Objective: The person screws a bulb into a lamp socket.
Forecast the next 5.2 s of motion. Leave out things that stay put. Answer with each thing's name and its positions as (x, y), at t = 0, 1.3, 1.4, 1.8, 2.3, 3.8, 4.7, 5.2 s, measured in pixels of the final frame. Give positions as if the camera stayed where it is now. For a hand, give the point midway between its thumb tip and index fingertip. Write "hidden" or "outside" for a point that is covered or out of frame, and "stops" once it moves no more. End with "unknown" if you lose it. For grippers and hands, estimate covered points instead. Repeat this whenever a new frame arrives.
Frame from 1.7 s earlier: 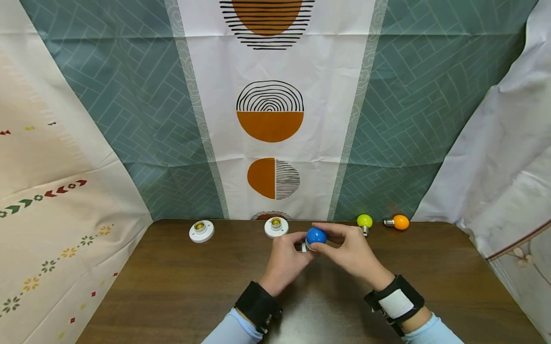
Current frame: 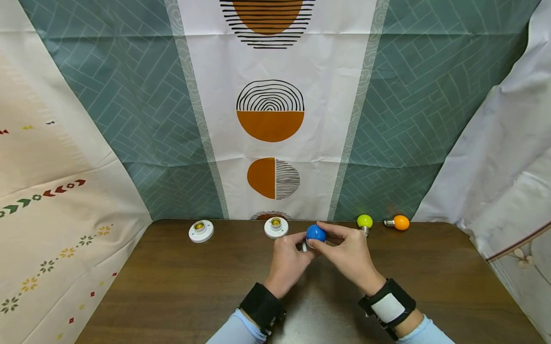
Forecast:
blue light bulb: (316, 234) (316, 232) (315, 231) (315, 231) (317, 234) (336, 214) (336, 220) (337, 221)
white plug-in lamp socket: (307, 247) (309, 245) (309, 244) (311, 244) (313, 245) (331, 224) (331, 231) (331, 231)
left hand: (315, 241) (311, 244) (311, 243) (311, 243) (312, 246) (281, 239) (282, 244) (279, 241)
right hand: (311, 233) (313, 233) (314, 233) (313, 238) (312, 242) (333, 219) (334, 225) (336, 224)

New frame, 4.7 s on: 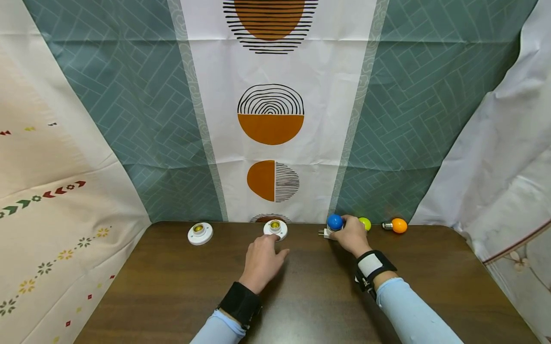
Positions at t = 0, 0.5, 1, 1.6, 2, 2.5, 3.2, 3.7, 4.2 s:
round white lamp socket: (275, 229) (275, 229) (275, 229) (275, 229) (275, 229) (276, 229) (276, 229) (276, 237) (282, 245)
left hand: (282, 246) (278, 243) (271, 226) (268, 224) (271, 227) (273, 228) (275, 234) (275, 242) (281, 246)
right hand: (333, 227) (335, 226) (333, 225) (321, 245) (322, 248) (322, 248) (321, 249) (321, 249) (325, 245)

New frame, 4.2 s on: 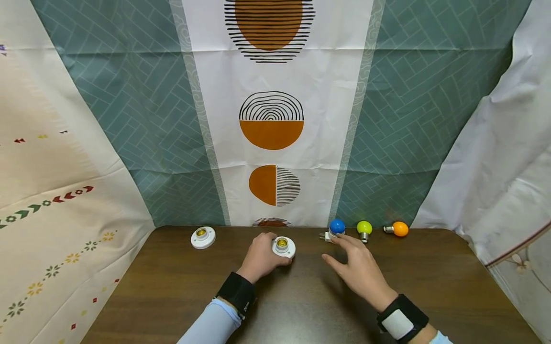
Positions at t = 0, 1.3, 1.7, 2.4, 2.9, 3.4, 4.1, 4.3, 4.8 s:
round white lamp socket: (283, 247) (306, 253) (305, 253) (304, 254) (304, 255) (304, 254) (306, 251) stops
yellow-green light bulb: (364, 228) (364, 228) (362, 226) (361, 228) (361, 234) (361, 237) (352, 214) (339, 214) (312, 226)
left hand: (282, 249) (307, 254) (306, 255) (304, 256) (304, 257) (304, 255) (306, 253) stops
right hand: (325, 248) (347, 226) (358, 223) (357, 229) (358, 235) (358, 240) (346, 211) (332, 212) (307, 228)

